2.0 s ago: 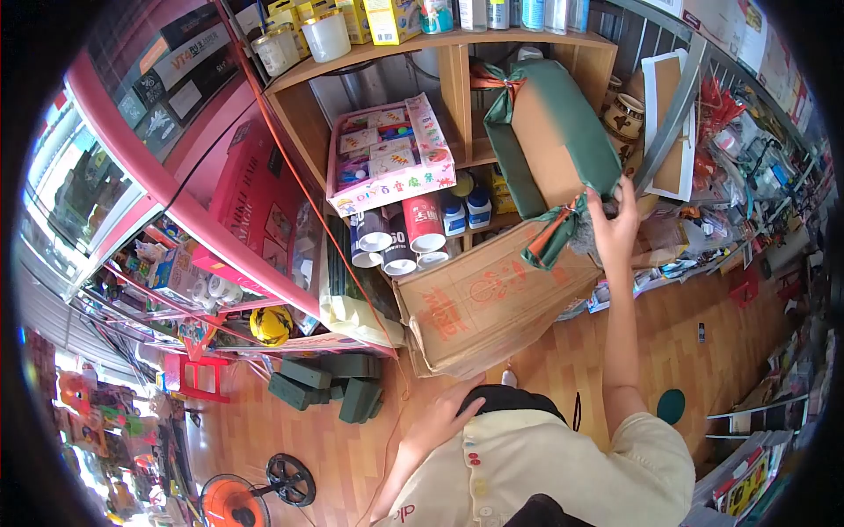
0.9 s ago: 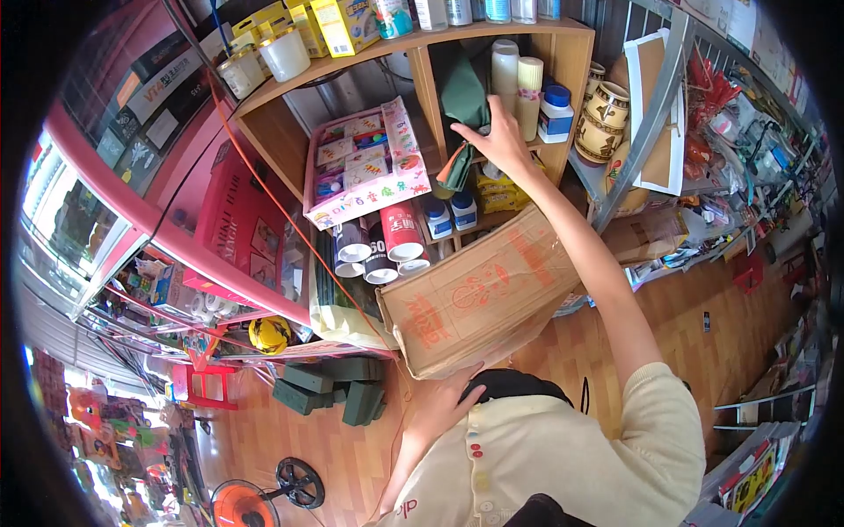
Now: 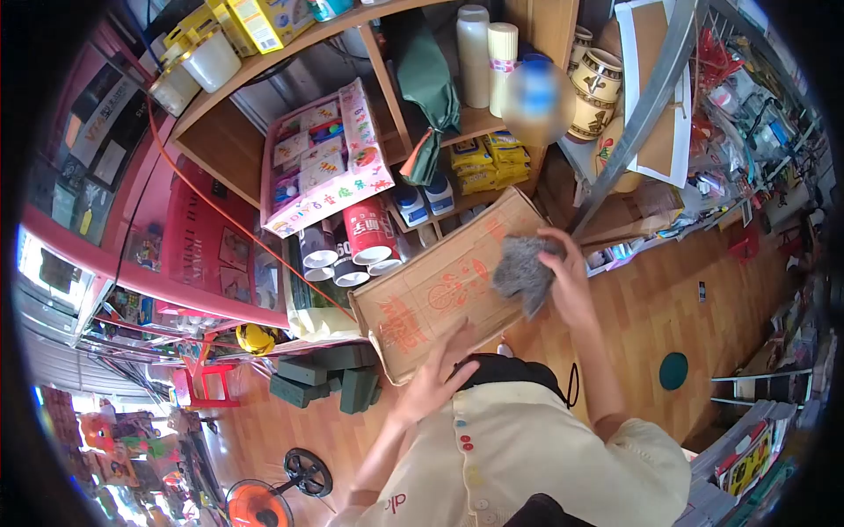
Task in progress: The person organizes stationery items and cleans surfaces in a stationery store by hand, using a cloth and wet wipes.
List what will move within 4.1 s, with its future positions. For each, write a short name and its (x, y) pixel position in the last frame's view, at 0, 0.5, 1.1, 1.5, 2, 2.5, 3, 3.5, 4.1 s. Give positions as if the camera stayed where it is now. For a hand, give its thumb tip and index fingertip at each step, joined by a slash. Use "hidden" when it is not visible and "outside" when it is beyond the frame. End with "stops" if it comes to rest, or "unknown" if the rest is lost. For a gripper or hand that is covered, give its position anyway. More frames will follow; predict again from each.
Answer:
grey cleaning cloth: (525, 270) (572, 281) (601, 264) (593, 258) (574, 231) (471, 274) (465, 284) (518, 277) (551, 278)
yellow wet wipes pack: (470, 153) (470, 153) (460, 156) (467, 160) (491, 279) (499, 268) (501, 272) (474, 302) (490, 333)
left hand: (475, 365)/(467, 325) (546, 258)/(552, 228) (451, 159)/(455, 164) (439, 176)/(444, 171) (453, 302)/(451, 292) (465, 299)/(460, 297) (461, 309)/(458, 305) (425, 311)/(432, 313) (431, 328)/(435, 330)
right hand: (542, 256)/(540, 234) (585, 282)/(587, 263) (627, 265)/(623, 249) (618, 254)/(610, 236) (597, 230)/(592, 214) (467, 313)/(459, 272) (473, 324)/(455, 286) (505, 287)/(507, 234) (564, 275)/(539, 251)

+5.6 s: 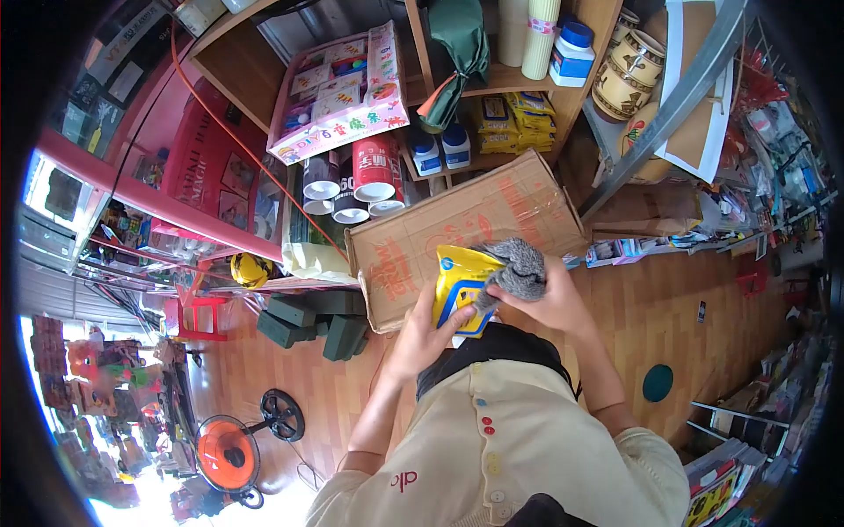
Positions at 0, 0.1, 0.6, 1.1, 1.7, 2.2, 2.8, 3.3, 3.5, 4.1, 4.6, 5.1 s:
grey cleaning cloth: (517, 269) (520, 274) (562, 209) (465, 309) (434, 321) (461, 307) (625, 373) (718, 439) (701, 477) (614, 456) (582, 420) (608, 401)
yellow wet wipes pack: (466, 290) (470, 300) (483, 306) (428, 270) (396, 266) (408, 267) (614, 305) (729, 411) (714, 448) (621, 437) (588, 407) (620, 387)
round teal plastic basket: (657, 382) (657, 382) (657, 382) (657, 382) (657, 382) (657, 382) (657, 382) (657, 382) (657, 382) (657, 382) (656, 381) (699, 397)
left hand: (464, 304)/(441, 267) (470, 319)/(451, 276) (475, 328)/(462, 281) (428, 276)/(413, 250) (360, 285)/(398, 232) (383, 268)/(422, 238) (620, 285)/(618, 279) (735, 399)/(727, 393) (734, 430)/(725, 428) (685, 373)/(689, 371) (645, 373)/(646, 375) (696, 402)/(702, 410)
right hand: (490, 296)/(492, 252) (497, 304)/(492, 256) (549, 204)/(540, 199) (460, 342)/(452, 249) (428, 360)/(422, 289) (452, 347)/(464, 277) (600, 397)/(648, 342) (715, 435)/(722, 428) (707, 467)/(705, 466) (618, 447)/(614, 450) (585, 414)/(585, 414) (614, 394)/(610, 400)

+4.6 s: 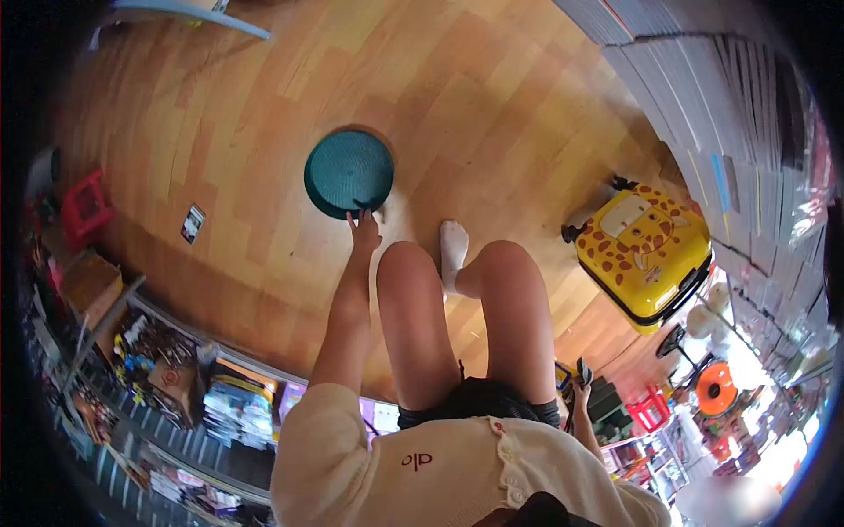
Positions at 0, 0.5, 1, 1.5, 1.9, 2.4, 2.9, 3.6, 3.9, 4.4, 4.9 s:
grey cleaning cloth: (583, 373) (570, 459) (485, 500) outside outside outside outside outside outside outside outside
yellow wet wipes pack: (563, 381) (545, 459) (468, 498) (489, 480) (504, 465) outside outside outside outside outside outside
round teal plastic basket: (348, 174) (323, 282) (583, 400) outside outside stops
left hand: (380, 235)/(374, 220) (378, 343)/(345, 286) (558, 472)/(576, 433) outside outside outside outside outside outside outside outside
right hand: (574, 377)/(574, 377) (560, 463)/(566, 454) (480, 504)/(475, 500) (472, 498)/(465, 494) (499, 486)/(490, 480) outside outside outside outside outside outside

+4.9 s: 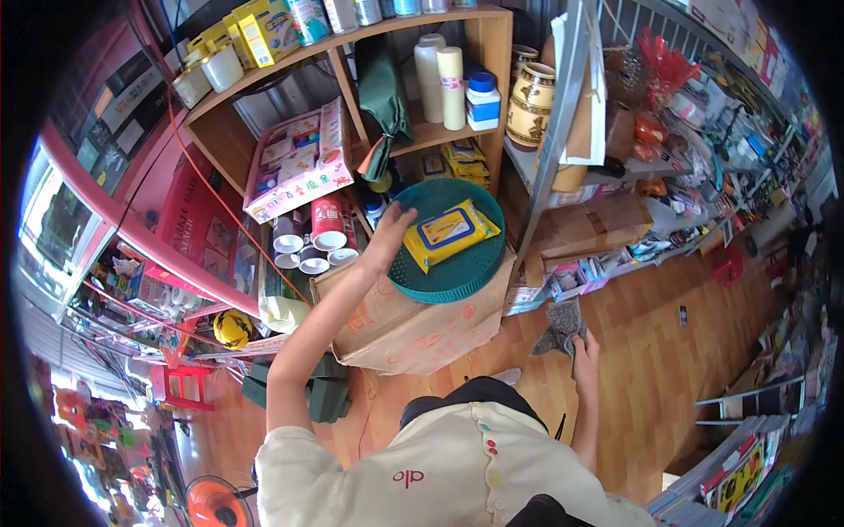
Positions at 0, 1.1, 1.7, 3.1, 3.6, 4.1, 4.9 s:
grey cleaning cloth: (561, 328) (587, 330) (565, 344) (388, 389) (408, 372) (436, 377) (408, 373)
yellow wet wipes pack: (464, 153) (473, 163) (481, 165) hidden hidden (438, 452) (360, 332)
left hand: (410, 206)/(404, 203) (451, 166)/(456, 155) (451, 158)/(457, 153) (410, 375)/(401, 320) (386, 371)/(368, 321) (403, 379)/(386, 316) (348, 346)/(385, 321)
right hand: (574, 336)/(568, 324) (598, 334)/(593, 326) (576, 349)/(571, 339) (398, 398)/(408, 348) (410, 402)/(453, 345) (442, 407)/(470, 358) (435, 411)/(433, 371)

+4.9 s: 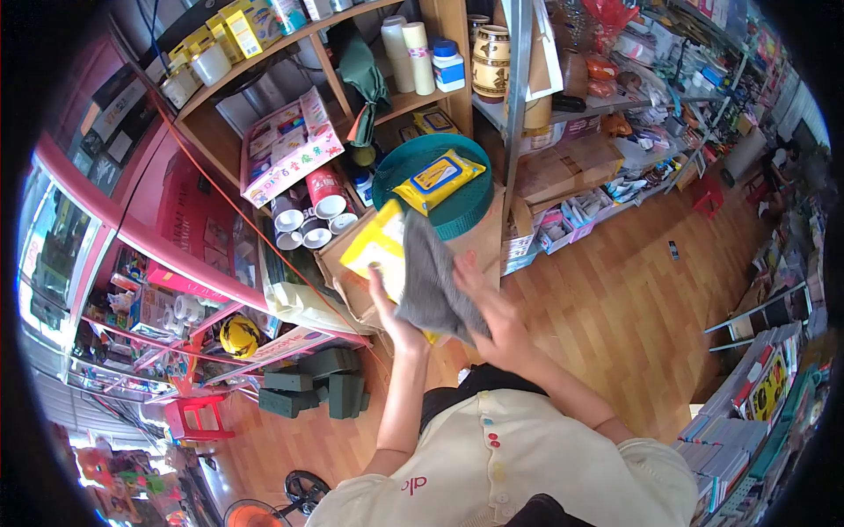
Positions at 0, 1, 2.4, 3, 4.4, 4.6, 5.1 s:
grey cleaning cloth: (435, 283) (495, 236) (423, 268) (422, 294) (448, 250) (447, 251) (496, 320)
yellow wet wipes pack: (382, 253) (469, 265) (463, 351) hidden (421, 246) (423, 270) (374, 197)
left hand: (372, 271)/(403, 245) (473, 284)/(428, 237) (432, 305)/(429, 280) (450, 317)/(443, 300) (413, 282)/(439, 254) (402, 291)/(424, 260) (368, 182)/(369, 178)
right hand: (468, 321)/(459, 271) (499, 244)/(465, 244) (436, 278)/(437, 226) (442, 272)/(445, 226) (445, 299)/(434, 253) (452, 285)/(446, 238) (513, 333)/(491, 310)

